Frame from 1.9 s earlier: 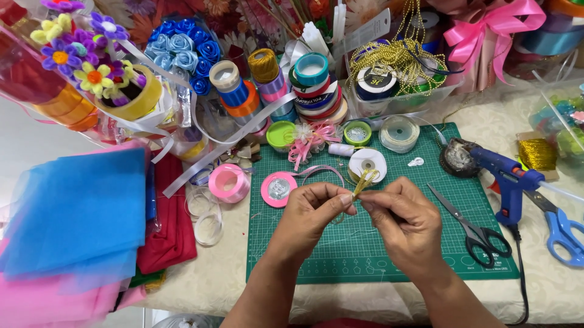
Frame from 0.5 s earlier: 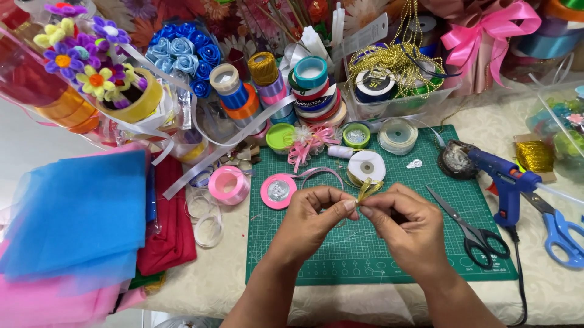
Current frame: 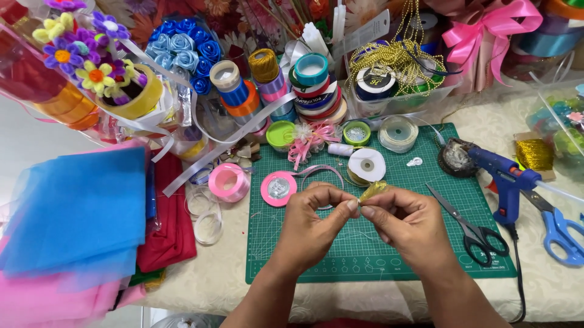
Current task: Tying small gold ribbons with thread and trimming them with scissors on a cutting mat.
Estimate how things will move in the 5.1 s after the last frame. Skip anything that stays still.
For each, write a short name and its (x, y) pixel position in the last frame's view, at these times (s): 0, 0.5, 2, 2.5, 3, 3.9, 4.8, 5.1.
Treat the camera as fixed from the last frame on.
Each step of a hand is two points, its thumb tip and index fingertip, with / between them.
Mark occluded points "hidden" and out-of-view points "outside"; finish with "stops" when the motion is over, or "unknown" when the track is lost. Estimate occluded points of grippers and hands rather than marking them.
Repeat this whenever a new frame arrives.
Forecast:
small gold ribbon bow: (371, 191) (375, 192) (360, 170) (298, 139) (292, 151) (297, 161) (329, 179) (339, 183)
black-handled scissors: (468, 231) (468, 231) (468, 231) (468, 231) (468, 231) (469, 233) (377, 254) (377, 253)
length of white thread: (363, 234) (363, 234) (373, 199) (410, 216) (412, 216) (385, 226) (403, 216) (404, 217)
left hand: (357, 202)/(356, 211) (360, 203)/(359, 211) (347, 181)/(345, 182) (292, 151)/(291, 153) (287, 159)/(287, 161) (289, 175)/(293, 178) (319, 193)/(323, 193) (325, 198)/(330, 196)
right hand: (362, 209)/(362, 209) (365, 207)/(369, 214) (413, 225)/(413, 221) unknown

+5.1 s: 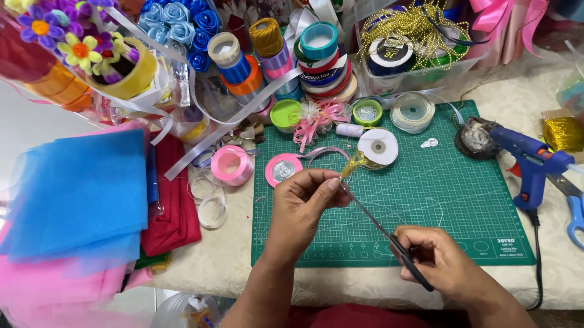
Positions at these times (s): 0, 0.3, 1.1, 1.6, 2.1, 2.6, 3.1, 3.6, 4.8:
small gold ribbon bow: (352, 166) (356, 166) (363, 173) (330, 138) (366, 151) (370, 160) (362, 140) (370, 160) (345, 141)
black-handled scissors: (391, 240) (395, 242) (400, 239) (459, 203) (471, 207) stops
length of white thread: (424, 203) (425, 204) (424, 205) (376, 215) stops
left hand: (336, 182)/(342, 180) (340, 183)/(345, 180) (344, 186)/(349, 182) (321, 154)/(326, 156) (369, 141)/(371, 143) (370, 157)/(364, 139) (352, 134)/(344, 121) (363, 164)/(362, 162) (346, 133)/(345, 136)
right hand: (396, 273)/(413, 266) (403, 273)/(417, 266) (405, 263)/(426, 266) (480, 223)/(492, 216) (375, 130)/(370, 128) (369, 145)/(368, 141) (373, 143)/(372, 134) (371, 155)/(366, 145) (369, 148)/(366, 146)

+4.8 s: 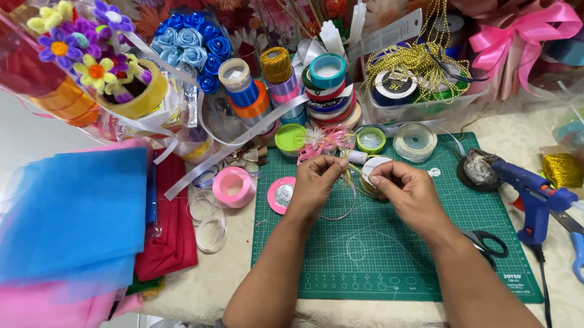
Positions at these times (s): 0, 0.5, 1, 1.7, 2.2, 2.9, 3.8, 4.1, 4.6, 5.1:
small gold ribbon bow: (349, 169) (349, 174) (358, 176) (359, 176) (355, 170) (365, 177) (372, 181) (372, 177) (373, 178) (356, 186)
left hand: (350, 162)/(350, 165) (353, 162)/(351, 163) (357, 181)/(356, 183) (355, 174)/(354, 172) (362, 170)/(361, 167) (369, 183)/(364, 177) (361, 172)/(358, 173) (361, 173)/(356, 175) (365, 180)/(356, 169) (348, 168)/(347, 153)
right hand: (373, 177)/(370, 175) (359, 182)/(360, 180) (384, 165)/(385, 169) (381, 172)/(379, 170) (358, 185)/(358, 183) (368, 177)/(364, 176) (380, 170)/(375, 168) (380, 166)/(377, 164) (377, 170)/(376, 168) (354, 186)/(352, 188)

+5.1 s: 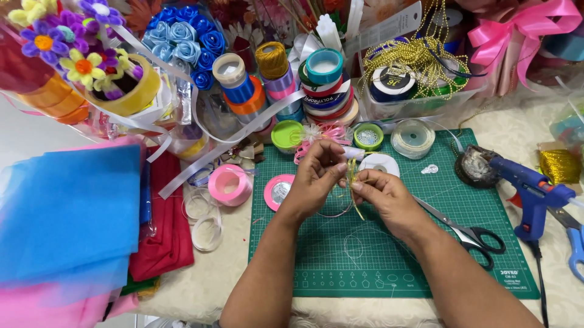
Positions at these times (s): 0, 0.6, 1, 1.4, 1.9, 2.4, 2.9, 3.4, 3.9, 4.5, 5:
small gold ribbon bow: (352, 183) (372, 162) (361, 165) (368, 179) (363, 166) (357, 167) (292, 134) (298, 128) (303, 138) stops
left hand: (345, 164)/(343, 149) (369, 171)/(365, 154) (364, 166)/(362, 164) (376, 181)/(375, 177) (366, 168)/(366, 167) (356, 166)/(357, 166) (292, 139)/(293, 135) (293, 127)/(290, 121) (270, 133)/(256, 116) (356, 172)/(364, 145) (347, 160)/(346, 137)
right hand: (351, 183)/(348, 185) (376, 162)/(376, 159) (366, 172)/(368, 158) (376, 163)/(376, 161) (380, 158)/(376, 151) (360, 170)/(359, 172) (388, 155)/(396, 137) (399, 148)/(401, 136) (420, 140)/(422, 130) (434, 148)/(437, 134) (371, 186)/(390, 160)

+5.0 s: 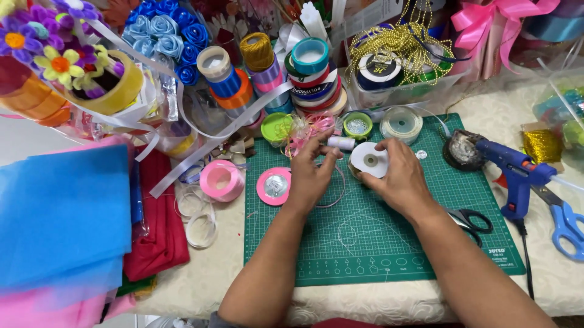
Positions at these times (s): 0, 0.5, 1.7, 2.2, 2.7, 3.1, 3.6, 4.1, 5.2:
white spool of gold ribbon: (369, 161) (377, 155) (379, 152) (376, 154) (366, 163) (334, 177) (330, 153) (330, 139) (311, 133)
left hand: (337, 149)/(335, 127) (287, 132)/(281, 111) (268, 127)/(270, 116) (245, 124)/(245, 116) (286, 140)/(286, 122) (351, 193)/(336, 141) (333, 164)/(326, 123) (324, 152)/(313, 119) (303, 143)/(294, 118)
right hand: (362, 175)/(379, 148) (370, 168)/(383, 144) (380, 171)/(384, 134) (366, 164)/(383, 136) (367, 187)/(364, 142) (340, 193)/(332, 160) (335, 176)/(365, 126) (328, 181)/(339, 156) (334, 173)/(333, 172)

